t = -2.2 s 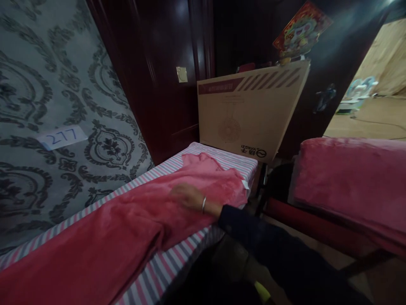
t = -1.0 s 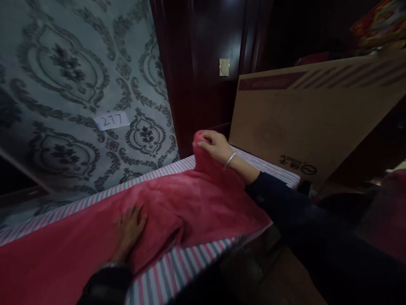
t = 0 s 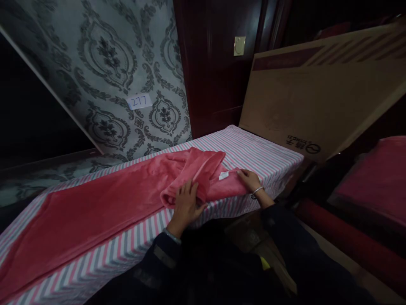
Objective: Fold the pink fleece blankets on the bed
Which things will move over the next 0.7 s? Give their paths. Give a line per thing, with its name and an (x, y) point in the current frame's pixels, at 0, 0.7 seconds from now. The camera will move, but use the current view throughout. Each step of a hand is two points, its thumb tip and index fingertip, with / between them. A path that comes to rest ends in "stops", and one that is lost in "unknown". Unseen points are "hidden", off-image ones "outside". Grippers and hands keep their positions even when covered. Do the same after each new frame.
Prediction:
left hand: (203, 202)/(196, 184) (199, 198)/(191, 199)
right hand: (237, 171)/(236, 172) (236, 184)/(235, 182)

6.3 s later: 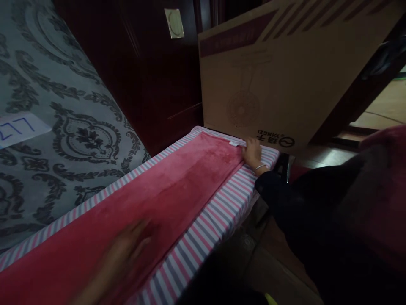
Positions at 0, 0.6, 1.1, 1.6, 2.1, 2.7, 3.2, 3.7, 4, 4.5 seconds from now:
pink fleece blanket: (136, 216) (136, 213) (139, 211) (140, 212) (158, 205) (159, 206) (159, 204) (161, 205) (157, 208) (159, 210)
left hand: (148, 234)/(154, 218) (180, 214)/(180, 197) (180, 215)/(181, 197) (171, 211)/(173, 195) (154, 192)/(149, 183) stops
right hand: (242, 148)/(241, 142) (239, 155)/(238, 149) (205, 154)/(202, 149) (206, 145)/(205, 139) (203, 137)/(205, 136) (205, 136)/(207, 135) (200, 137)/(201, 133) (202, 141)/(202, 136) (178, 156)/(175, 149) (194, 152)/(192, 147)

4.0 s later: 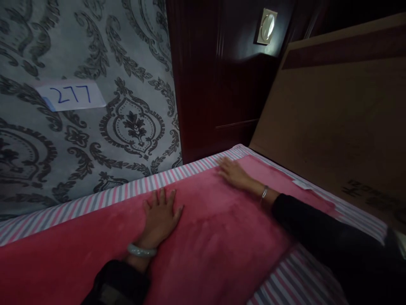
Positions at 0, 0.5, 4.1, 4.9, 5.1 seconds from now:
pink fleece blanket: (178, 233) (177, 233) outside outside outside
right hand: (218, 172)/(215, 162) (235, 172)/(232, 164) (252, 285)/(246, 251) stops

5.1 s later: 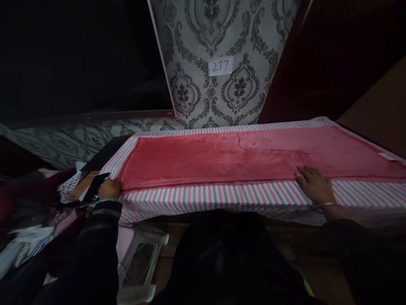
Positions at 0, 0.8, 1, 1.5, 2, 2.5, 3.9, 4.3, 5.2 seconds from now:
pink fleece blanket: (244, 156) (244, 158) (241, 158) (235, 158) (228, 156) (231, 159) (220, 161) stops
right hand: (298, 173)/(296, 168) (238, 183)/(232, 177) (238, 183)/(232, 178) (235, 186)/(232, 181) (204, 151)/(203, 145) (174, 148)/(177, 142) (237, 138)/(238, 134) stops

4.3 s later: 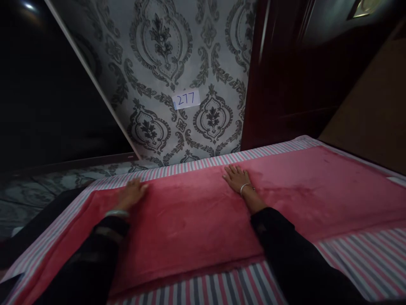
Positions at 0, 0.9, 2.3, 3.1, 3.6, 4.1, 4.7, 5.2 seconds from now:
pink fleece blanket: (203, 212) (206, 209) (205, 197) (211, 199) (224, 188) (218, 192) (205, 205) (201, 200)
left hand: (155, 182)/(149, 175) (202, 179)/(197, 171) (196, 179)/(193, 170) (193, 180)/(191, 172) unknown
right hand: (223, 175)/(224, 168) (223, 173)/(225, 166) (280, 156)/(277, 150) unknown

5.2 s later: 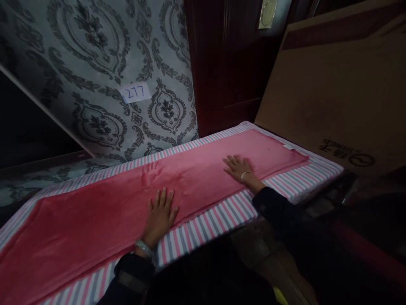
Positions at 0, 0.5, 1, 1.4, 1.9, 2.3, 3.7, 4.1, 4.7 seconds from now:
pink fleece blanket: (162, 186) (167, 187) (167, 191) (168, 191) (165, 193) (162, 197) (162, 185) (162, 187) (182, 188)
left hand: (175, 206)/(173, 192) (175, 207)/(173, 192) (177, 208)/(174, 193) (179, 209)/(177, 194) (139, 225)/(132, 211) (142, 224)/(135, 210) unknown
right hand: (225, 169)/(223, 160) (275, 156)/(274, 151) (208, 170)/(204, 161) (200, 172)/(201, 163) (151, 206)/(151, 192) (207, 177)/(212, 168) (218, 166)/(215, 158) (269, 148)/(270, 142) (221, 174)/(218, 164)

